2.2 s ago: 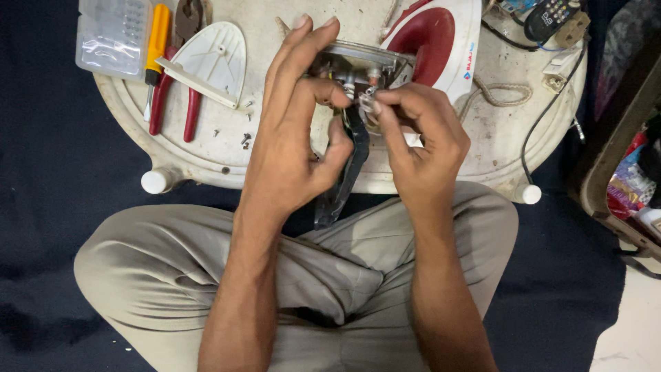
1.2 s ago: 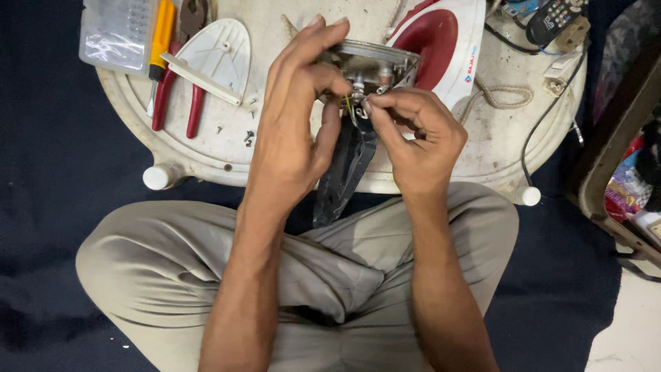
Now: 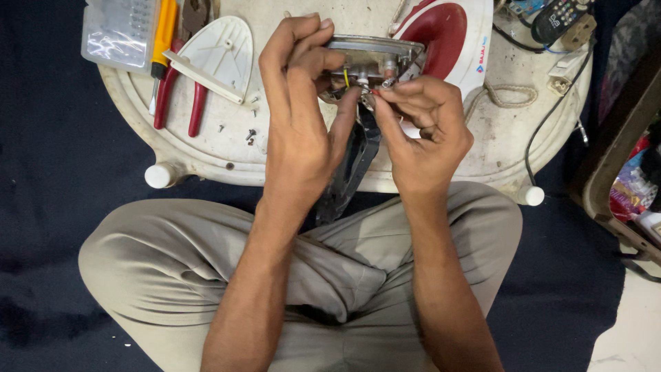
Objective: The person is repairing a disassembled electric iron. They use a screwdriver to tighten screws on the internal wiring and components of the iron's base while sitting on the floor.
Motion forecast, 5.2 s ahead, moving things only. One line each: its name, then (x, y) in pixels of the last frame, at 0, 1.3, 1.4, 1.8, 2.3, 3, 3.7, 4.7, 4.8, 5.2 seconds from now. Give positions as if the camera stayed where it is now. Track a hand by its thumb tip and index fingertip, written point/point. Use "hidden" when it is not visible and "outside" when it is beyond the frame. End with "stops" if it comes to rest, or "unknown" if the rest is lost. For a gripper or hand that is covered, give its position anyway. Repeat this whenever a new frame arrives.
metal iron soleplate with wiring and attached black cover: (368, 64) (379, 65) (379, 65) (380, 63) (381, 63) (381, 59) (388, 60) (380, 57) stops
left hand: (355, 84)/(331, 54) (364, 86)/(348, 61) (362, 87)/(347, 60) (363, 93)/(348, 61) (363, 94)/(348, 53) (364, 92)/(352, 61) (369, 93)/(361, 61) (244, 108)/(242, 106) (214, 110)/(209, 102) (237, 129)/(234, 127)
right hand: (379, 100)/(404, 83) (379, 97)/(388, 86) (379, 99)/(388, 88) (382, 98)/(390, 85) (379, 100)/(388, 90) (384, 95)/(391, 79) (388, 93)/(395, 82) (398, 83)/(404, 74) (404, 78)/(409, 72) (404, 72)/(409, 65)

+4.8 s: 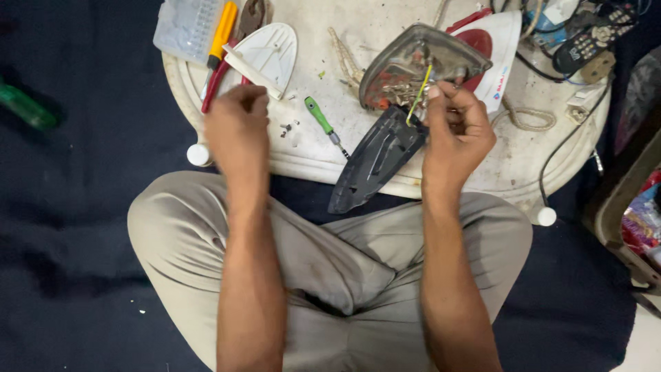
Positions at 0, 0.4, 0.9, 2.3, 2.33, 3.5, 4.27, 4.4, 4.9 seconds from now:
metal iron soleplate with wiring and attached black cover: (418, 66) (419, 67) (416, 69) (430, 65) (430, 64) (426, 65) (431, 65) stops
small metal screw: hidden hidden hidden (429, 78) (429, 77) (427, 89) (426, 95) stops
left hand: (262, 103)/(259, 96) (275, 125)/(272, 123) (271, 131)/(266, 128) (417, 98)/(427, 77) (415, 98)/(424, 78) (418, 98)/(421, 87) (420, 100)/(413, 91) stops
right hand: (434, 88)/(439, 83) (435, 81)/(440, 76) (432, 84)/(438, 79) (429, 100)/(437, 92) (429, 100)/(437, 91) (427, 99)/(435, 88) (431, 103)/(439, 90) stops

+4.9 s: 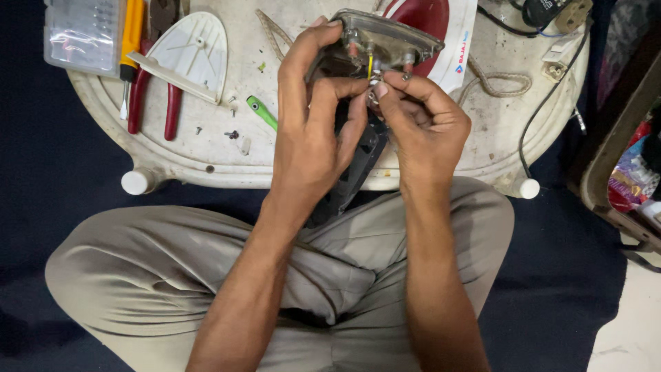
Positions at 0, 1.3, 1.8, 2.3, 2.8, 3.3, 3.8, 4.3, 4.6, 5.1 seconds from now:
metal iron soleplate with wiring and attached black cover: (378, 48) (377, 45) (377, 46) (376, 45) (371, 44) (369, 43) (368, 38) stops
small metal screw: (371, 85) (378, 98) (375, 90) (376, 82) (375, 78) (373, 76) stops
left hand: (364, 92)/(357, 82) (371, 108)/(364, 98) (369, 99)/(360, 91) (371, 88)/(366, 82) (371, 84)/(365, 71) (369, 80)/(362, 70) (369, 79)/(357, 71) (370, 85)/(360, 75) (371, 80)/(360, 70) (369, 80)/(359, 71)

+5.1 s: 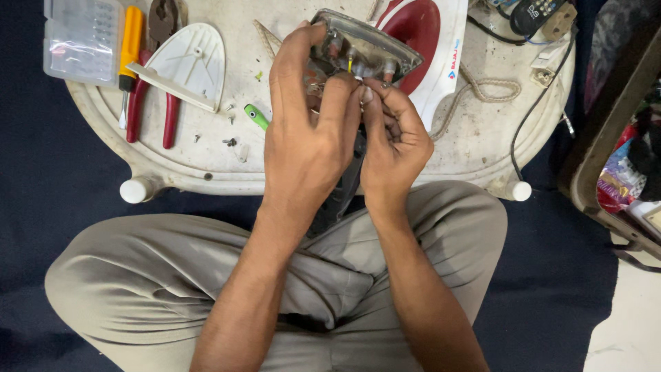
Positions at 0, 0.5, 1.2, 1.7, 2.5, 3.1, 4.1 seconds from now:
green-handled screwdriver: (258, 119) (258, 119) (258, 119) (258, 119) (258, 119) (258, 119) (227, 124)
left hand: (356, 92)/(345, 85) (357, 90)/(344, 83) (356, 94)/(351, 82) (359, 100)/(365, 84) (355, 104)/(359, 81) (338, 105)/(331, 81) (242, 133)/(227, 114)

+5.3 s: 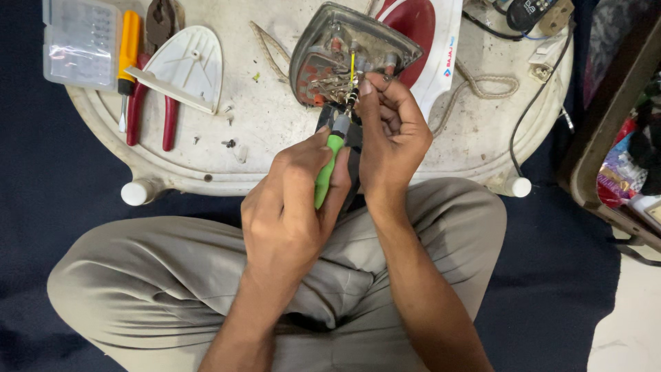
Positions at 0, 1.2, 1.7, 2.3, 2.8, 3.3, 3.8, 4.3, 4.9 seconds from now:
green-handled screwdriver: (334, 148) (336, 139) (342, 137) (333, 137) (334, 139) (332, 137) (334, 136) (331, 136) (335, 130)
left hand: (343, 154)/(322, 151) (349, 159)/(320, 132) (354, 163)/(327, 132) (342, 155)/(313, 137) (346, 160)/(319, 139) (338, 155)/(318, 146) (345, 150)/(321, 138) (340, 150)/(320, 136) (344, 150)/(326, 136)

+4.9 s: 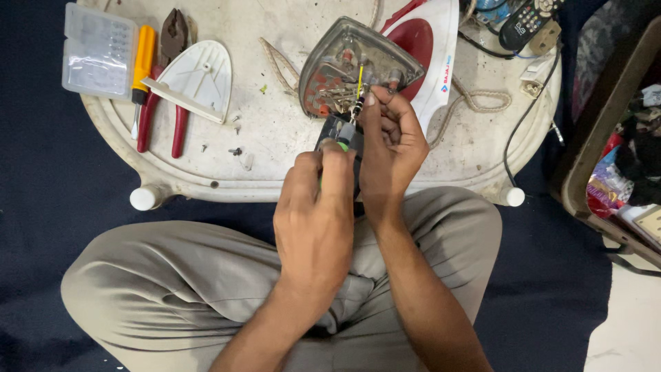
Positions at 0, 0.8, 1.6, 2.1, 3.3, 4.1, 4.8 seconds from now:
metal iron soleplate with wiring and attached black cover: (355, 68) (356, 70) (351, 70) (353, 67) (329, 72) (343, 70) (349, 76)
green-handled screwdriver: (342, 143) (338, 150) (336, 148) (337, 141) (304, 147) (322, 163) (318, 164)
left hand: (351, 162)/(334, 148) (348, 155)/(323, 147) (346, 154)/(328, 166) (347, 149)/(329, 133) (317, 147)/(300, 144) (323, 155)/(352, 168) (326, 167)/(330, 172)
right hand: (372, 101)/(372, 93) (374, 104)/(376, 92) (371, 107)/(396, 102) (375, 101)/(388, 84) (354, 112)/(355, 99) (370, 101)/(399, 77) (375, 111)/(405, 74)

